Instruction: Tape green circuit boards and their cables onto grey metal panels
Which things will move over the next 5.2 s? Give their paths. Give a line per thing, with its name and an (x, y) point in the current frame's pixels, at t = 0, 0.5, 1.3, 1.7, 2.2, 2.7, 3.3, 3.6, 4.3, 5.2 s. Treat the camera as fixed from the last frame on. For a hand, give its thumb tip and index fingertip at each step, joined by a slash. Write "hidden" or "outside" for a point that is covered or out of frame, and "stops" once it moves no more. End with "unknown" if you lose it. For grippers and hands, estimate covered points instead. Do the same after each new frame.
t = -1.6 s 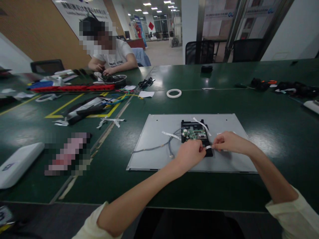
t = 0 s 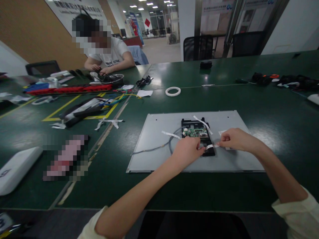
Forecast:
white tape strip: (209, 147) (204, 150) stops
white tape strip: (170, 134) (170, 134) (174, 137) (174, 137) (169, 141) (173, 128) (171, 130) (169, 133) (170, 134) (170, 136)
left hand: (204, 149)/(197, 149) (194, 152)/(189, 153) (172, 136)/(173, 133) (170, 138)/(170, 137) (163, 141)/(162, 138) (170, 131)/(169, 126) (161, 140)/(168, 135) (161, 138)/(171, 129) (163, 138)/(174, 128) (170, 143)/(175, 124)
right hand: (218, 145)/(225, 148) (220, 138)/(224, 141) (196, 154)/(189, 148) (197, 154)/(189, 149) (193, 147)/(179, 144) (192, 136)/(187, 134) (178, 140)/(174, 138) (174, 144)/(172, 144) (168, 153)/(167, 143) (161, 182)/(157, 171)

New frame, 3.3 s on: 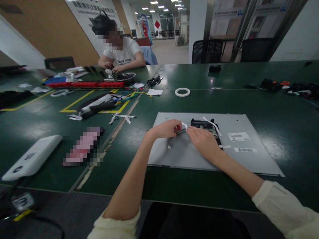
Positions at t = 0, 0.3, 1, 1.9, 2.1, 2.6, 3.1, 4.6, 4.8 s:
grey metal panel: (206, 141) (206, 141) (206, 141) (206, 141) (206, 141) (206, 141) (217, 134) (240, 132) (256, 130)
left hand: (174, 135)/(180, 131) (174, 133)/(183, 126) (175, 133)/(186, 125) (182, 139)/(186, 122) (181, 141)/(186, 121) (183, 129)/(182, 109) (175, 114)/(173, 103) (172, 117)/(169, 107) (172, 117)/(170, 108)
right hand: (191, 136)/(187, 134) (187, 140)/(184, 140) (181, 147)/(179, 139) (175, 172)/(171, 163) (176, 168)/(170, 158) (175, 165)/(171, 153) (182, 146)/(180, 136) (247, 159)/(254, 141) (254, 157)/(266, 143)

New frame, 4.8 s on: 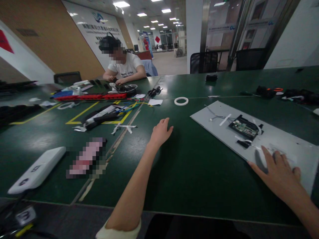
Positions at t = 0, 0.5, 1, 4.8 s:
grey metal panel: (253, 136) (284, 133) (284, 130) (292, 138)
green circuit board in black frame with cables: (245, 128) (245, 128) (245, 128) (296, 115)
white tape strip: (248, 141) (248, 141) hidden (310, 137)
white tape strip: (225, 120) (225, 120) (225, 120) (263, 101)
left hand: (172, 127)/(170, 118) (178, 123)/(178, 117) (185, 105)/(185, 103) (187, 134)/(186, 128)
right hand: (253, 163)/(264, 149) (270, 158)/(294, 154) (268, 153)/(290, 151) (303, 126)/(313, 117)

